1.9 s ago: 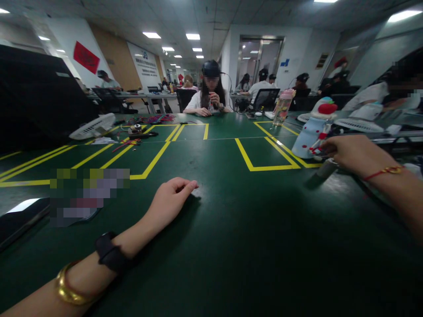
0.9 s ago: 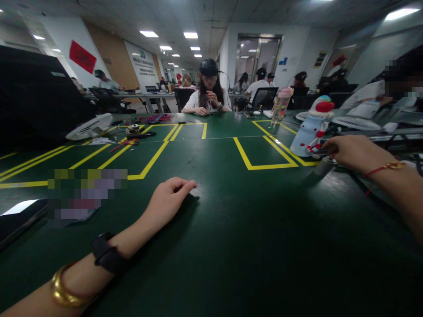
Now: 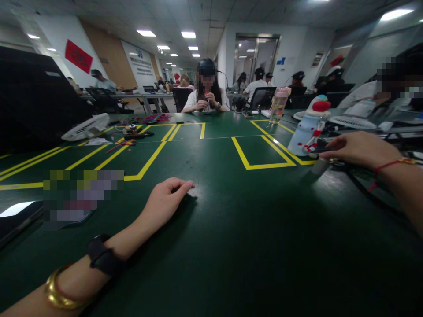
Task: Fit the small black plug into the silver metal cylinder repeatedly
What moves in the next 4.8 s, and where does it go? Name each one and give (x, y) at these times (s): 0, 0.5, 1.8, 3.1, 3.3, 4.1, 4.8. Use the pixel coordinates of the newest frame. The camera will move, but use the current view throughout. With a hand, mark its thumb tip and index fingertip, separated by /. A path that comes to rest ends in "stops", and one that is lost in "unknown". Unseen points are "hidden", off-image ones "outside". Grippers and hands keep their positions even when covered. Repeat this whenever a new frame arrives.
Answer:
silver metal cylinder: (321, 166) (284, 165) (234, 212) (324, 164) stops
left hand: (192, 184)/(194, 188) (193, 182)/(193, 188) (229, 225)/(227, 219) (192, 185)/(191, 188) stops
right hand: (321, 156)/(328, 151) (290, 166)/(290, 159) (236, 224)/(233, 204) (243, 211)/(227, 200) (231, 223)/(224, 224) (330, 154)/(333, 156) (326, 155)/(330, 155)

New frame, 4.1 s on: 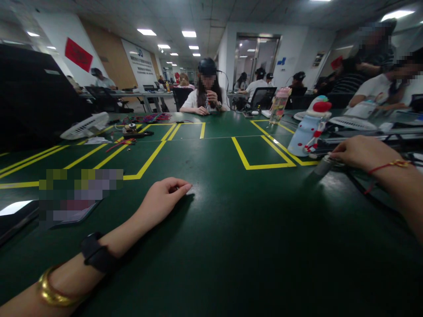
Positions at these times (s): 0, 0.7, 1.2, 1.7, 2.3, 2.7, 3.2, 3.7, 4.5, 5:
silver metal cylinder: (324, 166) (324, 166) (324, 166) (321, 167) (228, 217) (229, 218) (234, 218) (238, 217) (296, 183) (328, 165)
left hand: (191, 185)/(191, 188) (191, 186)/(190, 189) (192, 187)/(191, 189) (192, 186)/(192, 189) (193, 186)/(192, 188) (228, 211)/(235, 208) (232, 213)/(238, 209) (224, 227)/(227, 223) (187, 180)/(186, 184) (187, 182)/(187, 185)
right hand: (330, 155)/(333, 157) (326, 155)/(330, 156) (326, 158)/(330, 156) (321, 164)/(330, 161) (235, 229)/(223, 211) (232, 238)/(228, 197) (234, 233)/(227, 205) (239, 229)/(236, 210) unknown

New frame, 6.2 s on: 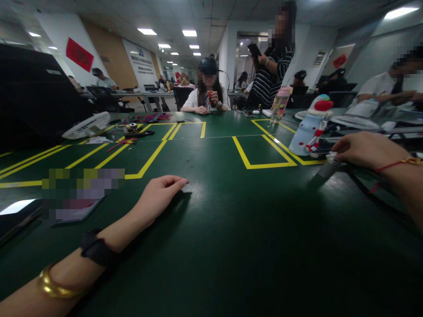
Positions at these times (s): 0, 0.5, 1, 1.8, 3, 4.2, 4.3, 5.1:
silver metal cylinder: (329, 166) (329, 166) (329, 166) (228, 225) (238, 218) (330, 161) (337, 157) (337, 157)
left hand: (188, 180)/(188, 183) (188, 181)/(187, 183) (188, 181)/(188, 183) (190, 180)/(190, 185) (222, 216)/(224, 214) (186, 179)/(187, 181) stops

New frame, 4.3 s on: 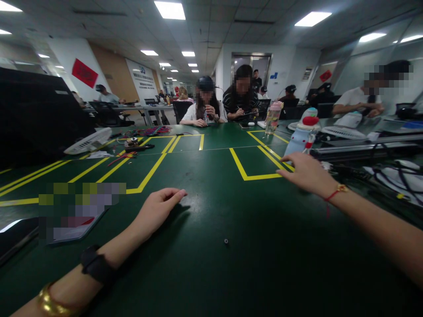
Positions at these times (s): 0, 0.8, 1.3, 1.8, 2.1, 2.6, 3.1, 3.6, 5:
silver metal cylinder: (325, 166) (325, 166) (325, 166) (325, 166) (325, 166) (316, 175) (235, 224) (230, 231) hidden
left hand: (185, 192)/(186, 195) (186, 191)/(186, 196) (186, 192)/(186, 197) (187, 192)/(186, 196) (186, 192)/(186, 196) (187, 192)/(187, 196) (187, 193)/(187, 197) (225, 223)/(232, 221) (185, 190)/(186, 193)
right hand: (278, 175)/(281, 168) (321, 160)/(321, 162) (324, 165)/(326, 167) (319, 164)/(322, 165) (318, 164)/(325, 166) (318, 170)/(323, 168) (244, 227)/(235, 210) (235, 250)/(226, 221) (292, 173)/(300, 165)

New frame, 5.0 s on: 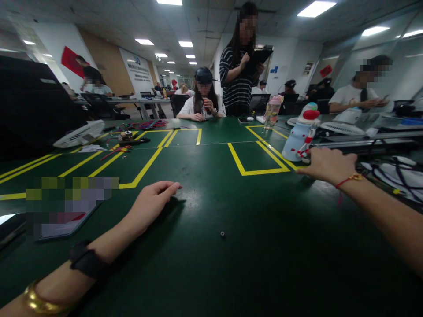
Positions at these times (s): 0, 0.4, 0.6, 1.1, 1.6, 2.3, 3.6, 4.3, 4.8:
silver metal cylinder: hidden (316, 170) (316, 170) (316, 170) (316, 170) (314, 172) (227, 222) (254, 191) hidden
small black plug: (223, 234) hidden hidden hidden hidden hidden (223, 204) (221, 230) (221, 230)
left hand: (181, 185)/(182, 187) (181, 186)/(182, 188) (182, 186)/(183, 189) (181, 186)/(182, 189) (181, 186)/(183, 189) (181, 186)/(183, 190) (219, 207)/(222, 207) (210, 211)/(211, 206) (186, 188)/(186, 191)
right hand: (291, 168)/(300, 161) (226, 232)/(223, 232) (282, 160)/(282, 161) (318, 160)/(322, 162) unknown

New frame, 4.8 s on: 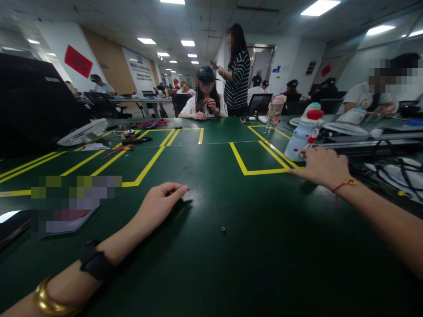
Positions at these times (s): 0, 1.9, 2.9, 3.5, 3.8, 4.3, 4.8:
silver metal cylinder: hidden (318, 174) (267, 177) (225, 218) (232, 214) (256, 191) (314, 174)
left hand: (189, 187)/(188, 191) (188, 188)/(188, 193) (189, 189)/(188, 192) (221, 212)/(226, 205) (218, 206)/(220, 204) (200, 199)/(203, 195) (185, 186)/(187, 185)
right hand: (281, 170)/(293, 156) (321, 165)/(328, 165) (275, 180)/(274, 170) (229, 235)/(224, 209) (234, 228)/(229, 209) (254, 196)/(255, 185) (299, 167)/(312, 161)

